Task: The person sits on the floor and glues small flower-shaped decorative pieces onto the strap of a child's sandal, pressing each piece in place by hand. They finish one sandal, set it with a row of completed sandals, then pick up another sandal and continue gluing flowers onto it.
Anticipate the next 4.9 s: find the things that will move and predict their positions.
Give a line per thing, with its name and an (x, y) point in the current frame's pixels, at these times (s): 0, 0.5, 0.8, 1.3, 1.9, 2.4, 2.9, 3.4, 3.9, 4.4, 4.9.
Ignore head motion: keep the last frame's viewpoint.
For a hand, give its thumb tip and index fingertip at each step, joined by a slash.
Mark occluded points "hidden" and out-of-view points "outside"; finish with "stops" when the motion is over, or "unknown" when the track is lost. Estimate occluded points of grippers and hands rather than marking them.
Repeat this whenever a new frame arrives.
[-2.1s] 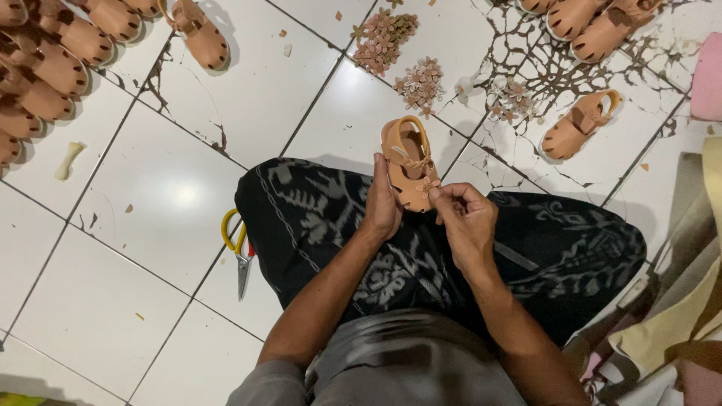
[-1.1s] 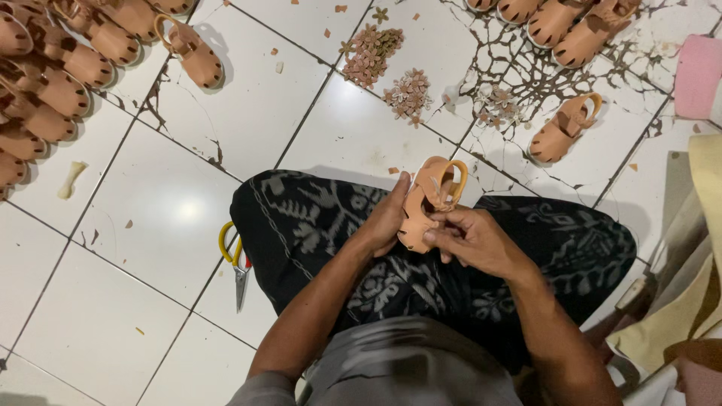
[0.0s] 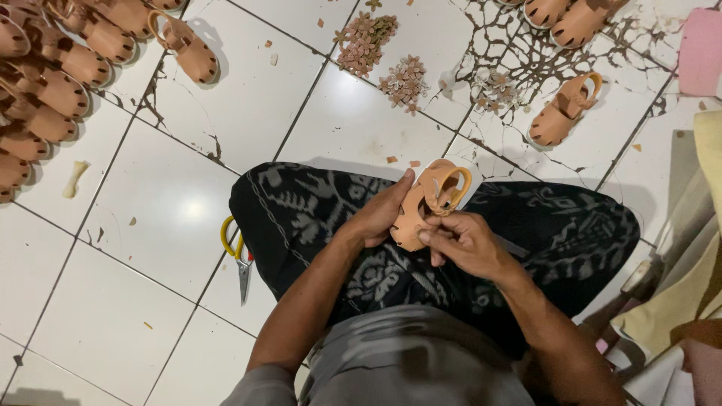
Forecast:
tan child's sandal with white sole: (428, 206) (430, 200) (425, 196) (429, 204) (415, 202) (405, 189) (401, 177) (389, 188) (396, 187) (385, 177) (397, 176)
small white glue bottle: (447, 85) (447, 85) (447, 85) (447, 85) (447, 85) (447, 85) (447, 85) (447, 85) (453, 95) (464, 154) (482, 195)
left hand: (408, 171)/(433, 192) (410, 165)/(427, 187) (407, 162)/(434, 178) (410, 167)/(432, 192) (400, 168)/(425, 188) (385, 161)/(415, 177) (376, 160)/(412, 164) (365, 166)/(393, 166) (374, 166)/(381, 161) (360, 159)/(376, 151) (379, 156)/(385, 149)
right hand: (425, 236)/(420, 232) (430, 236)/(424, 210) (435, 238)/(431, 216) (421, 231)/(418, 230) (415, 231)/(407, 218) (414, 231)/(410, 207) (422, 204)/(427, 179) (433, 178)/(438, 162) (439, 96)/(457, 88) (471, 158)/(464, 160) (485, 202)/(490, 189)

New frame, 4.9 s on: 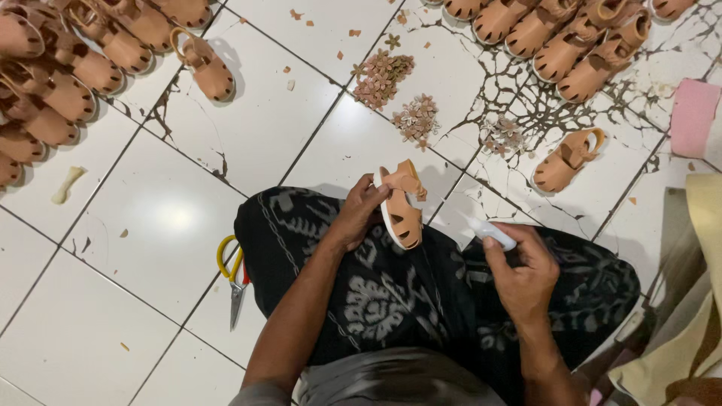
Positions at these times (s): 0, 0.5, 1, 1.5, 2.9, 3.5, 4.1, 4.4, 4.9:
small white glue bottle: (492, 235) (474, 228) (470, 227) (470, 225) (467, 230) (468, 231) (466, 229) (469, 230) (479, 190)
left hand: (385, 185)/(390, 177) (395, 187)/(398, 181) (399, 188)/(402, 182) (398, 189)/(401, 183) (396, 189)/(398, 185) (395, 190)/(397, 185) (394, 190)/(395, 185) (392, 190)/(393, 189) (384, 192)/(387, 186)
right hand: (489, 240)/(494, 227) (476, 230)/(485, 216) (475, 230)/(483, 216) (475, 230)/(483, 215) (469, 233)/(477, 218) (471, 234)/(477, 218) (467, 233)/(476, 216) (470, 235)/(477, 220) (469, 204)/(473, 196)

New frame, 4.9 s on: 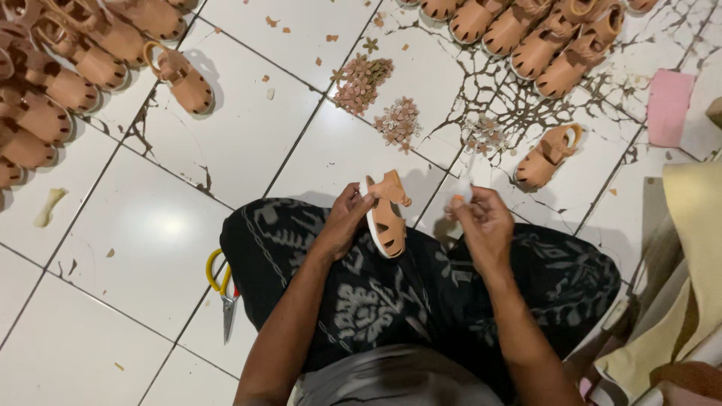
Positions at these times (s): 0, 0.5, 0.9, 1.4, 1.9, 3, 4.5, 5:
tan child's sandal with white sole: (386, 214) (387, 225) (388, 225) (387, 215) (379, 211) (375, 214) (390, 222) (393, 229)
small white glue bottle: (463, 192) (445, 116) (442, 105) stops
left hand: (371, 195)/(375, 189) (372, 205)/(375, 197) (374, 208)/(377, 197) (373, 195)/(374, 189) (365, 193)/(370, 185) (360, 195)/(366, 184) (375, 204)/(379, 195) (378, 210)/(380, 200)
right hand: (455, 203)/(459, 195) (435, 122)/(447, 123) (432, 141)/(448, 130) (414, 213)/(415, 206) (408, 206)/(413, 200) (473, 166)/(481, 163) (408, 153)/(416, 153) (370, 119)/(375, 110)

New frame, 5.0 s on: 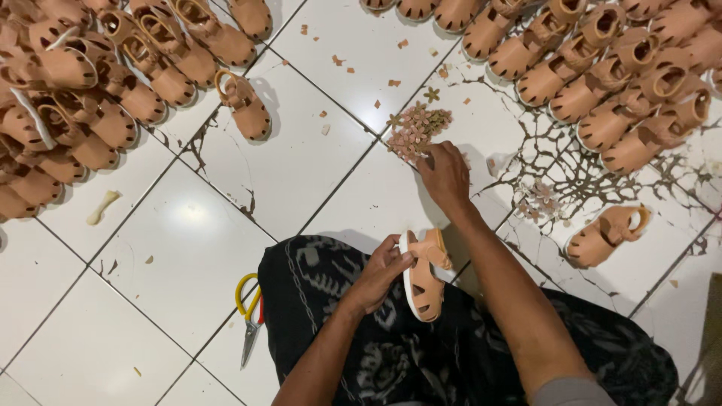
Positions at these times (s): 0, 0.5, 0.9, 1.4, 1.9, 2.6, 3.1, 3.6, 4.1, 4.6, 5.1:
tan child's sandal with white sole: (424, 274) (423, 270) (426, 260) (431, 258) (433, 260) (433, 263) (433, 269) (432, 270) (433, 271) (434, 270) (438, 268)
small tan flower decoration: hidden (430, 172) (467, 242) (445, 241) (445, 241) (446, 245) (449, 255) stops
left hand: (412, 254)/(415, 240) (411, 251)/(413, 238) (412, 241)/(415, 229) (419, 239)/(420, 226) (422, 242)/(422, 228) (424, 248)/(422, 229) (426, 249)/(427, 230) (426, 252)/(429, 235) (427, 253)/(430, 237) (429, 253)/(432, 235) (429, 251)/(434, 230)
right hand: (416, 158)/(422, 149) (432, 173)/(439, 166) (475, 249)/(471, 243) (453, 253)/(457, 250) (453, 246)/(456, 247) (451, 246)/(459, 249) (464, 258)/(456, 246) (446, 261)/(443, 256) (452, 268)/(446, 258) (454, 265)/(447, 259) (460, 261)/(454, 253)

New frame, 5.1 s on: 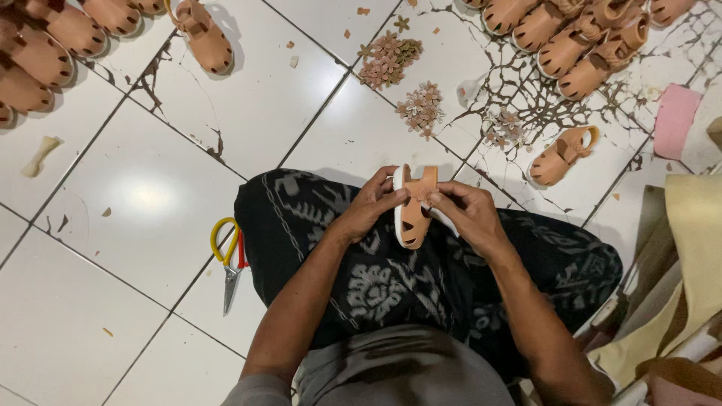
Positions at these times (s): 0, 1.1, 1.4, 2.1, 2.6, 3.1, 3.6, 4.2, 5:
tan child's sandal with white sole: (414, 206) (392, 185) (382, 183) (377, 185) (378, 195) (375, 181) (397, 179) (391, 171) (410, 166)
small white glue bottle: (467, 92) (467, 92) (467, 92) (467, 92) (468, 97) (436, 191) (437, 220) (497, 239) (486, 251)
small tan flower decoration: (426, 196) (397, 167) (390, 172) (387, 181) (388, 189) (387, 175) (409, 175) hidden hidden
left hand: (405, 190)/(407, 172) (372, 161)/(402, 166) (350, 157)/(396, 159) (349, 161)/(395, 172) (351, 173)/(393, 179) (345, 161)/(381, 159) (368, 154)/(408, 159) (366, 149)/(402, 152) (382, 147)/(412, 146)
right hand: (435, 196)/(428, 191) (437, 196)/(439, 183) (417, 211)/(417, 194) (445, 170)/(453, 158) (454, 100)/(469, 102) (435, 208)/(428, 193) (435, 221)/(430, 199) (497, 231)/(501, 216) (493, 241)/(504, 225)

